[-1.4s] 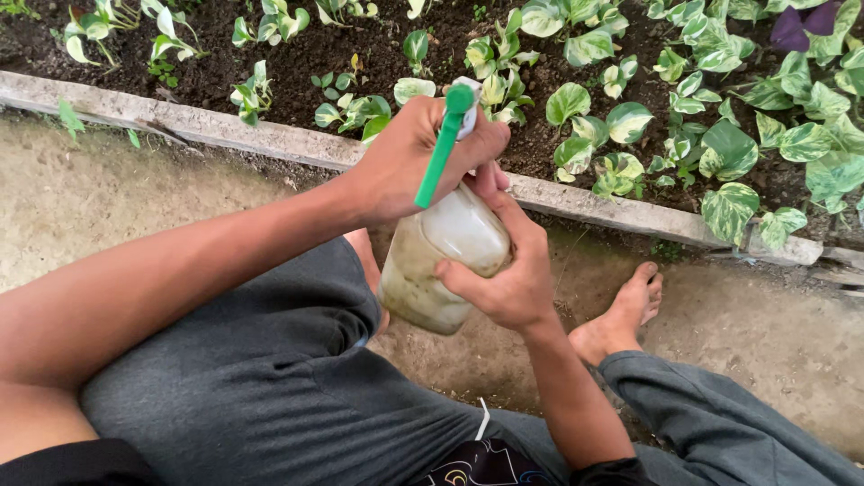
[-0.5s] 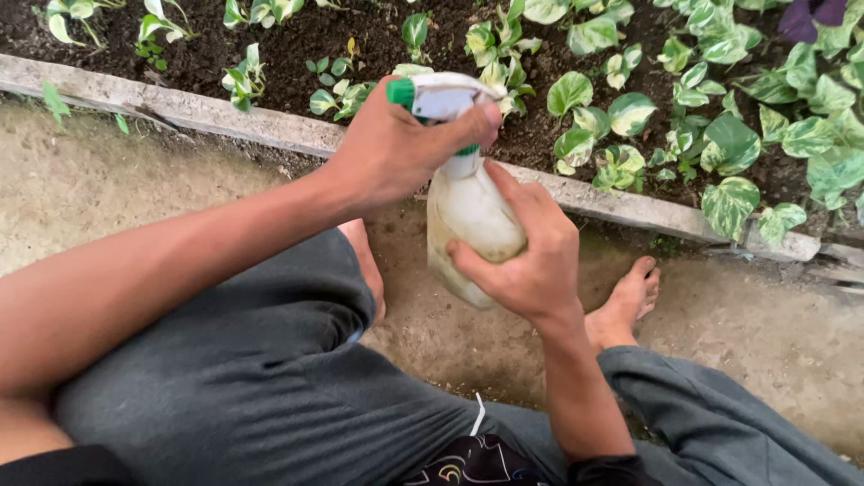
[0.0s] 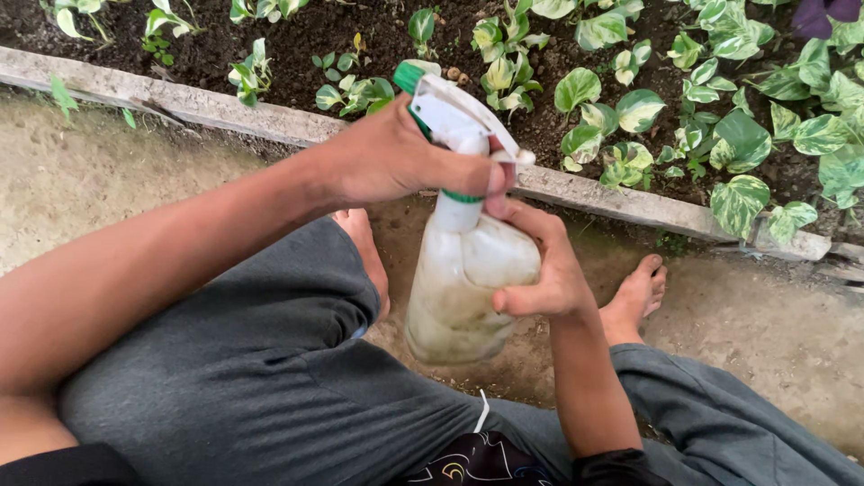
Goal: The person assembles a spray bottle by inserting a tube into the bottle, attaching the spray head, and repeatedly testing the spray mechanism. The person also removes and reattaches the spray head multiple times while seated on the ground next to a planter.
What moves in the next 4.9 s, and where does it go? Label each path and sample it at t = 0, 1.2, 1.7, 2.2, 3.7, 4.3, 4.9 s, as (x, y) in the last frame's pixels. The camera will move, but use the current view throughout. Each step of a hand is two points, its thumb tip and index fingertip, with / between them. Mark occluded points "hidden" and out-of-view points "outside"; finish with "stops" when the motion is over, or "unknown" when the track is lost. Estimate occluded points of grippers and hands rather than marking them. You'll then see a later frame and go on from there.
white translucent plastic bottle: (466, 283) (468, 253) (457, 239) (455, 241) (458, 228) (464, 227) (478, 139)
green and white spray head with dip tube: (455, 117) (575, 173) (539, 176) (538, 169) (508, 185) (551, 163) (472, 2)
left hand: (495, 178)/(500, 172) (468, 296)/(470, 230) (452, 283)/(450, 217) (451, 287)/(453, 217) (444, 282)/(443, 203) (469, 280)/(466, 182) (489, 137)/(473, 71)
right hand: (500, 301)/(487, 207) (568, 128)/(541, 126) (540, 138)/(510, 139) (539, 151)/(516, 144) (493, 159)/(483, 156) (530, 147)/(520, 133) (504, 183)/(494, 126)

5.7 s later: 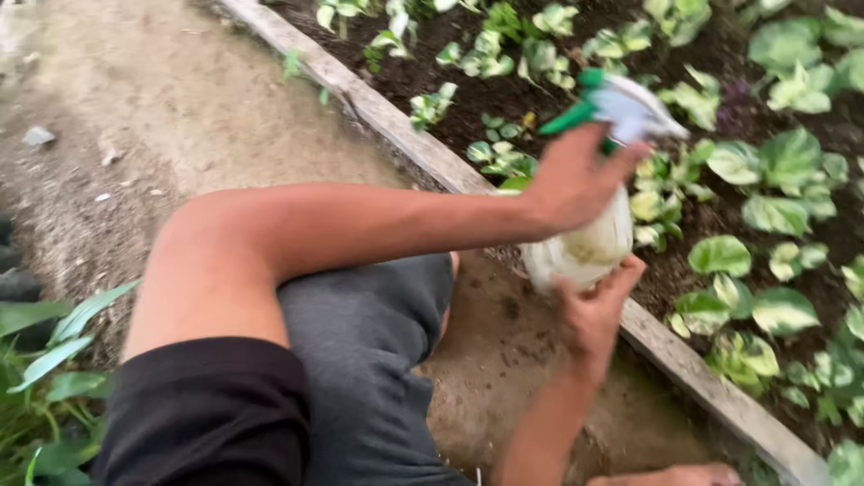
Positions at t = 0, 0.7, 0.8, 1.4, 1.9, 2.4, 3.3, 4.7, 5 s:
white translucent plastic bottle: (583, 243) (588, 262) (583, 269) (592, 289) (590, 275) (553, 359) (525, 311) (529, 347) (529, 347)
green and white spray head with dip tube: (621, 111) (646, 158) (661, 177) (696, 210) (665, 194) (685, 295) (571, 139) (567, 157) (589, 172)
left hand: (662, 142)/(646, 133) (686, 212)/(663, 185) (674, 239)/(675, 192) (592, 183)/(610, 185) (643, 251)/(648, 224) (627, 343)/(648, 340) (575, 148)/(579, 157) (558, 134)/(568, 167) (571, 140)/(583, 175)
right hand: (558, 234)/(610, 217) (534, 218)/(629, 198) (546, 211)/(640, 205) (554, 298)/(616, 256) (535, 266)/(610, 249) (594, 307)/(609, 240) (494, 322)/(552, 286) (615, 356)/(629, 350) (621, 374)/(644, 381)

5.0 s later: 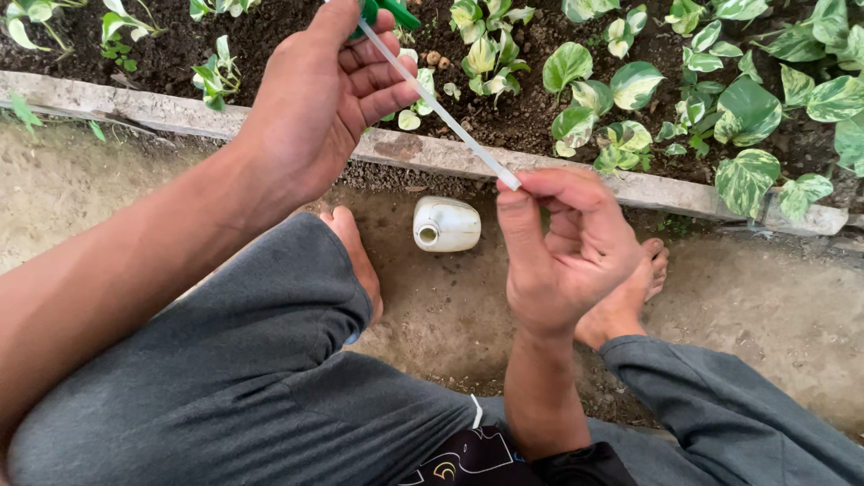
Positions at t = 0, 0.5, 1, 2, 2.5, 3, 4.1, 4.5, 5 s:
green and white spray head with dip tube: (370, 14) (375, 30) (393, 28) (514, 173) (734, 126) (495, 142) (507, 151) (569, 145) (506, 150)
left hand: outside/(381, 28) outside/(366, 5) (317, 2)/(372, 24) (471, 200)/(474, 153) (438, 114)/(432, 55) (443, 183)/(432, 62) (444, 109)/(451, 69) (444, 153)/(434, 57) (464, 174)/(461, 164)
right hand: (510, 190)/(529, 183) (516, 193)/(517, 184) (524, 192)/(517, 187) (483, 199)/(498, 145) (714, 129)/(694, 91) (513, 116)/(514, 124) (501, 145)/(509, 135) (598, 137)/(591, 133) (503, 164)/(538, 125)

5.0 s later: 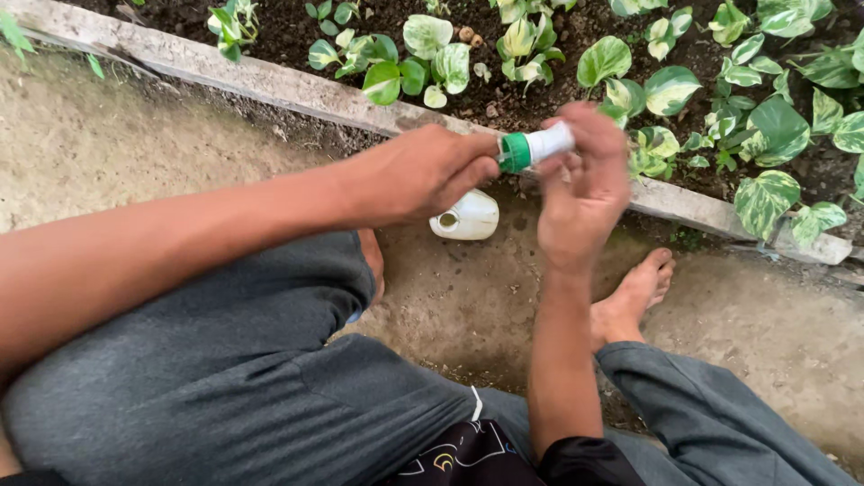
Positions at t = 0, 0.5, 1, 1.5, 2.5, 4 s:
green and white spray head with dip tube: (543, 143) (601, 175) (634, 174) (633, 176) (680, 179) (680, 262)
left hand: (496, 164)/(492, 153) (501, 237)/(502, 200) (466, 222)/(464, 185) (464, 219)/(460, 189) (475, 248)/(487, 234) (448, 62)/(506, 145)
right hand: (537, 158)/(580, 121) (601, 163)/(588, 132) (651, 158)/(599, 160) (684, 167)/(623, 157) (728, 180)/(675, 152) (736, 295)/(677, 217)

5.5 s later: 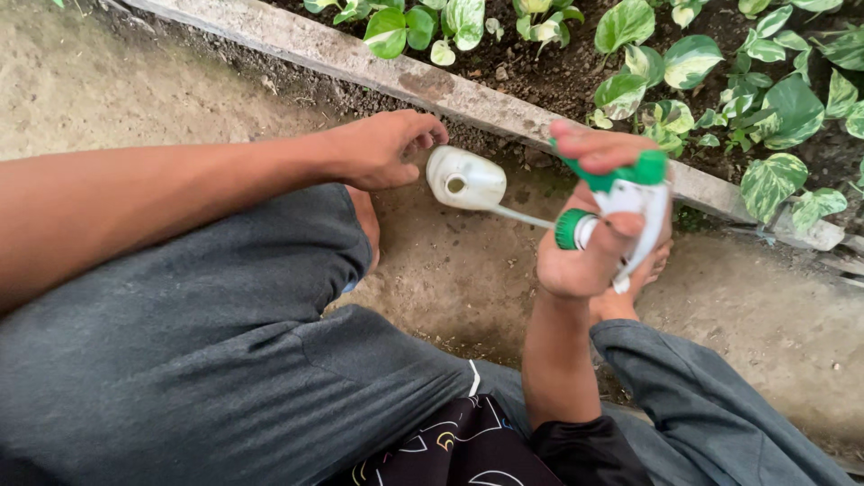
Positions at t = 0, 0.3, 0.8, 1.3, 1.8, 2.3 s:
white translucent plastic bottle: (466, 180) (466, 180) (432, 164) (420, 144) (400, 129) outside
green and white spray head with dip tube: (628, 205) (622, 200) (473, 189) (477, 131) (476, 104) outside
left hand: (417, 179)/(447, 140) (392, 184)/(427, 123) (421, 223)/(452, 140) (443, 200)/(440, 135) (434, 196)/(420, 129) (432, 116)/outside
right hand: (627, 224)/(587, 167) (624, 215)/(592, 156) (447, 183)/(454, 145) (457, 97)/(448, 109) (456, 83)/(447, 83) (513, 3)/outside

